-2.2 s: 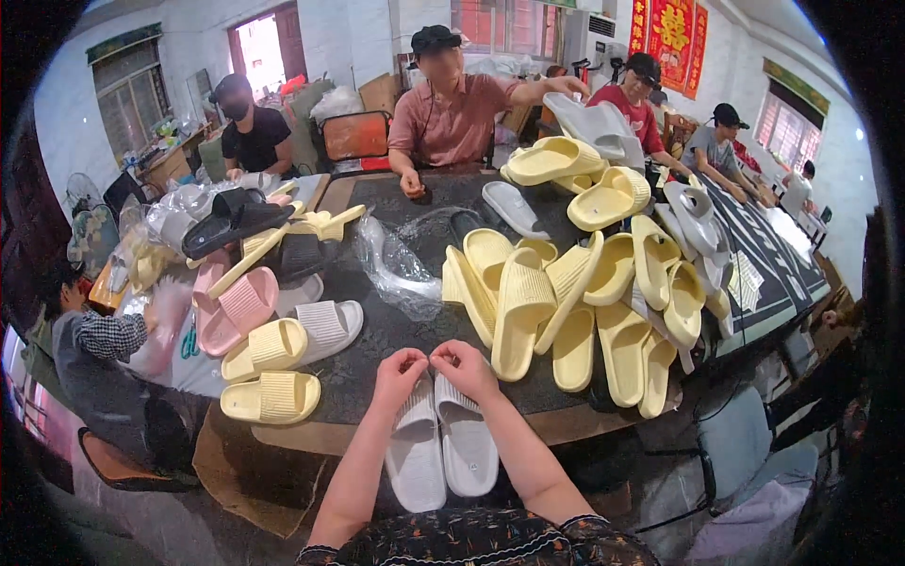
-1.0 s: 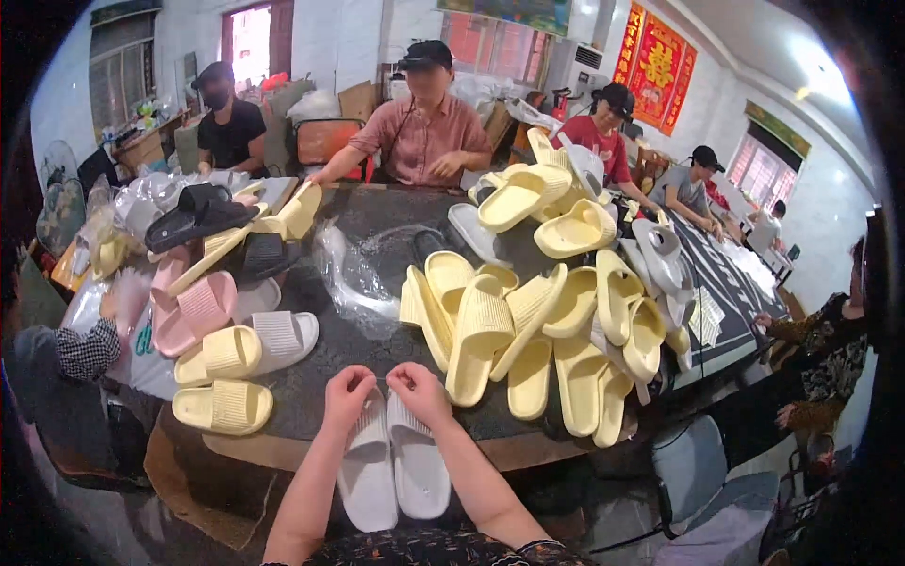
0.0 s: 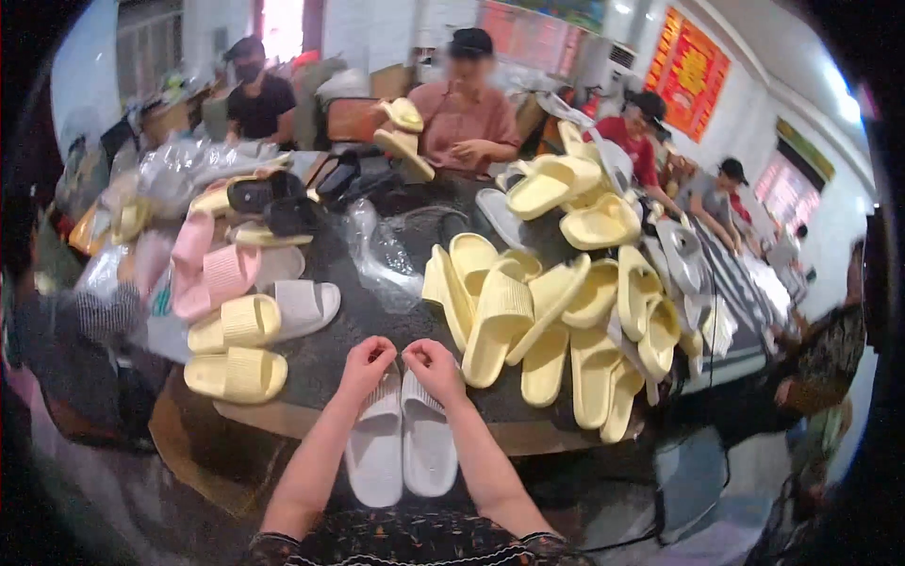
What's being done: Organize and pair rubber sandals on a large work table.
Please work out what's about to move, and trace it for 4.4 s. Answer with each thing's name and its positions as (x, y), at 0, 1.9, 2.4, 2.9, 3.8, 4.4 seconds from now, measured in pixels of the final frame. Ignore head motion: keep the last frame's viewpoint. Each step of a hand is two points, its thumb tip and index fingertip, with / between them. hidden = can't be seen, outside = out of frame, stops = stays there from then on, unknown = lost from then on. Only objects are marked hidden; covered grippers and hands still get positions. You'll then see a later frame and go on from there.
pair of yellow rubber sandals: (235, 350) (235, 350) (235, 350) (235, 350) (238, 347) (288, 404)
left hand: (397, 354)/(396, 352) (398, 353)/(398, 352) (396, 352)/(395, 350) (396, 352)/(395, 350) (218, 357)/(209, 331) (281, 398)/(272, 398)
right hand: (411, 352)/(414, 349) (413, 355)/(414, 352) (414, 353)/(417, 351) (418, 351)/(420, 351) (409, 434)/(428, 420) (407, 435)/(425, 428)

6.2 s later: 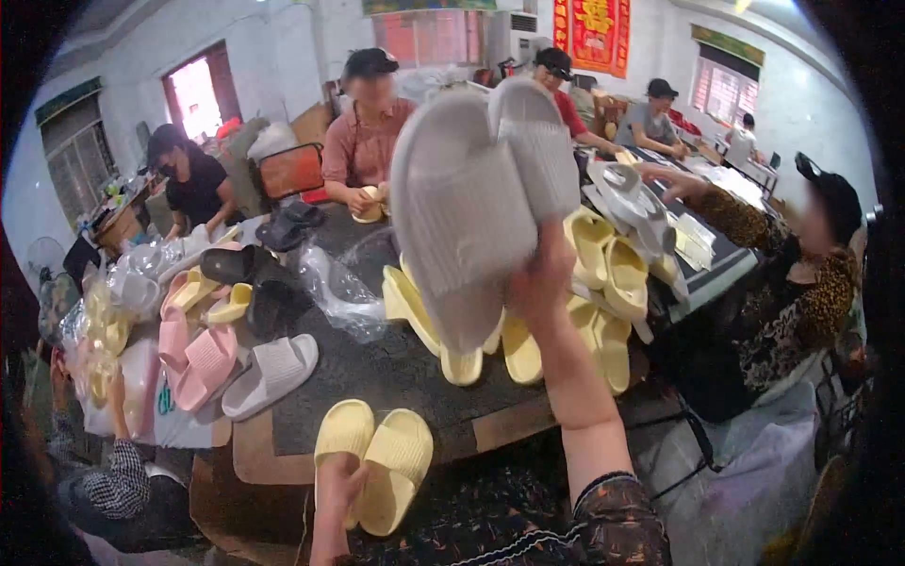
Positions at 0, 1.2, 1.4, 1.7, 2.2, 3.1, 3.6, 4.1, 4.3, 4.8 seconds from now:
pair of grey rubber sandals: (484, 205) (502, 200) stops
pair of yellow rubber sandals: (372, 466) (398, 434) stops
left hand: (367, 469)/(356, 469) (399, 444)/(386, 426) (382, 443)/(374, 434) (390, 373)/(375, 371) (388, 363)/(387, 361) (380, 358)/(381, 356) (378, 357)/(377, 356) (381, 356)/(380, 354) (379, 357)/(378, 356) (387, 354)/(386, 353)
right hand: (510, 237)/(529, 215) (399, 419)/(401, 396) (404, 417)/(405, 396) (406, 419)/(405, 397) (401, 395)/(403, 377) (390, 364)/(391, 361) (394, 358)/(395, 359) (391, 355)/(393, 353) (421, 359)/(425, 376) (633, 188)/(620, 187)

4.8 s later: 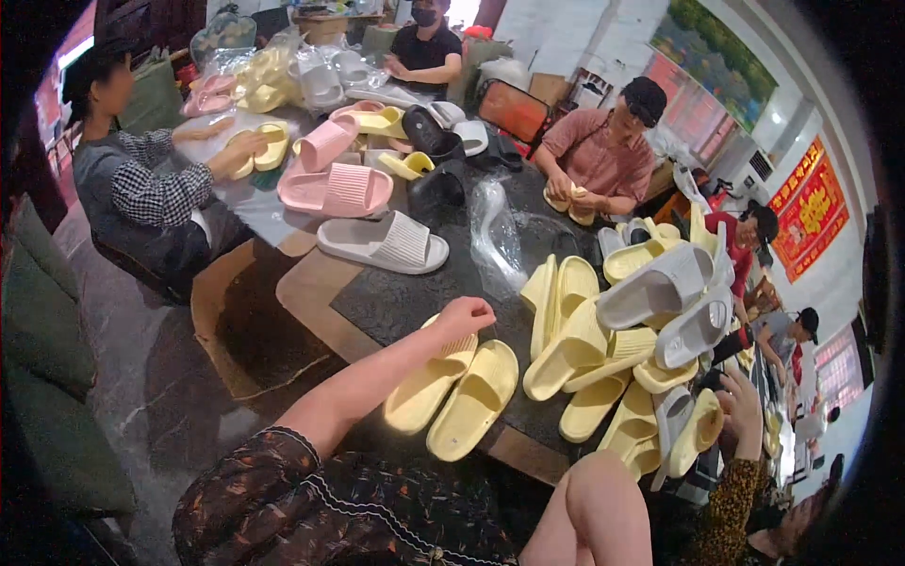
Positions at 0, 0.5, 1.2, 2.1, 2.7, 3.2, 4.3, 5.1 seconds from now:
left hand: (492, 319)/(489, 318) (494, 321)/(490, 320) (490, 321)/(486, 320) (491, 322)/(488, 321) (478, 311)/(476, 312) (481, 298)/(481, 299) (488, 314)/(487, 313) (489, 317)/(487, 317)
right hand: (748, 378)/(742, 368) (718, 342)/(716, 348) unknown

